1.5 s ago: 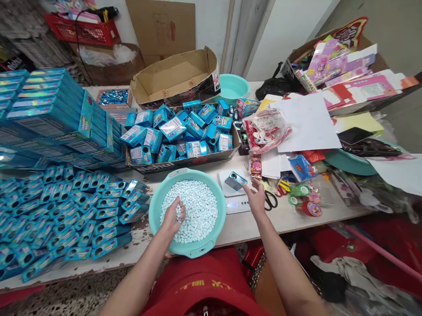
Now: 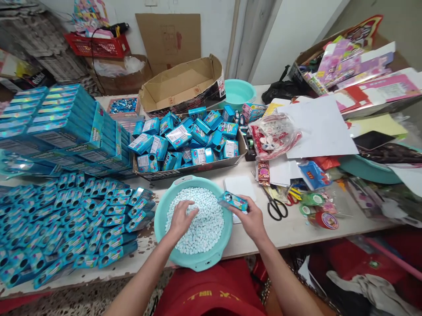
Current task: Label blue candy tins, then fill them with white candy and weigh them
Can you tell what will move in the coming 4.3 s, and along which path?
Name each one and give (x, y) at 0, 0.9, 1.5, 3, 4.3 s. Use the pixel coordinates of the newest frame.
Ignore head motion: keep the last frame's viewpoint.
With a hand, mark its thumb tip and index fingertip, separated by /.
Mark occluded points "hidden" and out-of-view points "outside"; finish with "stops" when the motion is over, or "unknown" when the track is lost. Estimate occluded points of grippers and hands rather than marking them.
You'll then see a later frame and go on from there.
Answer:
blue candy tin: (234, 202) (243, 190) (244, 190) (247, 191) (245, 187)
left hand: (195, 205)/(193, 206) (195, 214)/(197, 215) (194, 218)/(197, 218) (201, 212)/(201, 209) (207, 212)/(209, 209)
right hand: (230, 206)/(234, 197) (264, 199)/(266, 196) (247, 192)/(262, 183) (243, 193)/(250, 188) (253, 193)/(259, 188)

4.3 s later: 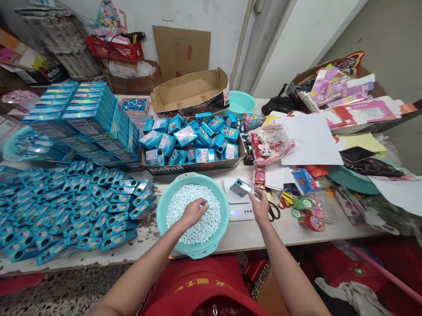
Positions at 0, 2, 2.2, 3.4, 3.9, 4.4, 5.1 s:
blue candy tin: (241, 188) (144, 216) stops
blue candy tin: (186, 135) (179, 156) (179, 195) (224, 222) (223, 215) (203, 215) (204, 216)
left hand: (207, 205)/(208, 203) (168, 205)/(160, 187) (178, 207)/(172, 182) (196, 219)/(186, 209) (205, 207)/(204, 207) (187, 189)/(189, 193) (192, 189)/(193, 196)
right hand: (249, 192)/(254, 189) (179, 155)/(181, 148) (186, 188)/(181, 190) (230, 217)/(232, 212) (228, 211)/(230, 207) (197, 218)/(200, 209) (197, 217)/(199, 208)

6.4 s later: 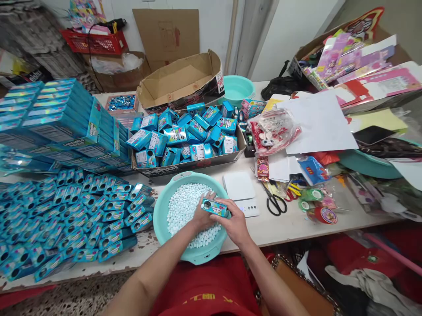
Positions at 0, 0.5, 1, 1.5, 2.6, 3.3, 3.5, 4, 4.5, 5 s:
blue candy tin: (215, 208) (209, 208) (204, 215) (203, 213) (204, 212) (201, 215) (206, 216) (203, 216) (235, 196) (244, 181)
left hand: (218, 212)/(221, 203) (196, 212)/(194, 213) (184, 194)/(185, 197) (187, 189)/(189, 195) (194, 189)/(195, 198) (189, 189)/(190, 199) (197, 194)/(197, 205) (188, 190)/(191, 201) (193, 192)/(193, 194) (214, 151)/(205, 142)
right hand: (210, 214)/(214, 201) (206, 213)/(209, 202) (194, 221)/(198, 210) (194, 219)/(197, 209) (194, 216)/(197, 207) (196, 221)/(199, 209) (198, 222)/(201, 210) (197, 221)/(201, 208) (237, 198)/(241, 190) (246, 182)/(254, 176)

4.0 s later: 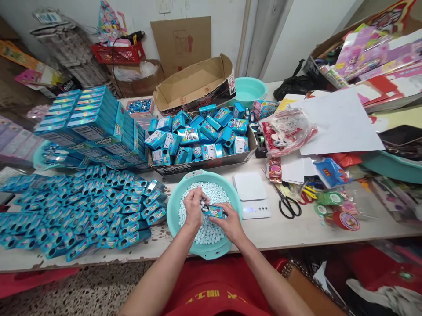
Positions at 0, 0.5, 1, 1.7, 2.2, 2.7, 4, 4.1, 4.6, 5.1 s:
blue candy tin: (214, 212) (247, 194) (256, 180) stops
blue candy tin: (212, 151) (212, 151) (210, 148) (221, 216) (228, 213) (237, 207) (212, 212) stops
left hand: (201, 185)/(203, 196) (205, 188)/(205, 190) (225, 150)/(216, 141) (218, 213)/(221, 217) (220, 213)/(223, 213) (216, 214)/(210, 202) (198, 188)/(197, 192) (198, 188)/(197, 193) (200, 185)/(199, 192) (203, 185)/(205, 190)
right hand: (209, 216)/(212, 204) (248, 195)/(252, 188) (258, 181)/(266, 175) (222, 222)/(229, 195) (222, 221)/(234, 197) (236, 207)/(242, 200) (206, 215)/(209, 207) (206, 215)/(209, 206) stops

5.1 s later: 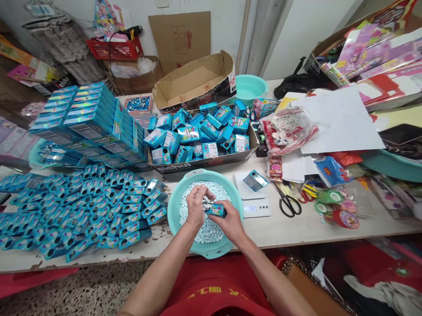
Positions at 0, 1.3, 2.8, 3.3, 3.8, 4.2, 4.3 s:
blue candy tin: (215, 210) (234, 203) (218, 210) stops
right hand: (210, 213)/(213, 204) (229, 207)/(234, 197) (214, 214)/(217, 205) (213, 215)/(216, 205) (211, 216)/(215, 206) (215, 216)/(220, 204) (216, 216)/(220, 204)

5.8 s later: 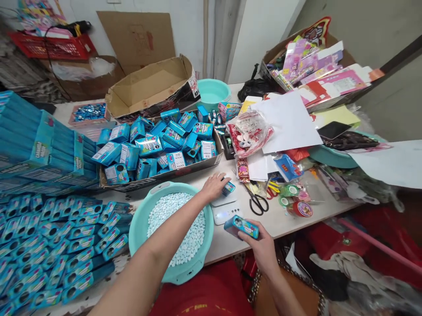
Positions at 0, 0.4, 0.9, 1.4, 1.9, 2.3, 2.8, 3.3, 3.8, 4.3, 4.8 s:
blue candy tin: (227, 187) (174, 204) (114, 264) (110, 265) (107, 268) stops
blue candy tin: (241, 228) (229, 194) (224, 188) (225, 190) (201, 202) (184, 220) (219, 193) (223, 188) stops
left hand: (222, 187)/(230, 179) (174, 212)/(169, 198) (118, 266)/(110, 262) (115, 260)/(104, 252) (157, 210)/(169, 208) (168, 207)/(175, 208) (174, 220)/(175, 214) (175, 219)/(177, 216) (148, 217)/(146, 208) (138, 214)/(141, 204) (159, 213)/(156, 197)
right hand: (239, 230)/(243, 221) (224, 194)/(232, 188) (241, 197)/(244, 194) (229, 193)/(237, 186) (196, 208)/(201, 197) (182, 226)/(185, 213) (217, 197)/(225, 189) (233, 191)/(237, 187) (216, 229)/(214, 231) (213, 232)/(214, 239) (216, 189)/(223, 183)

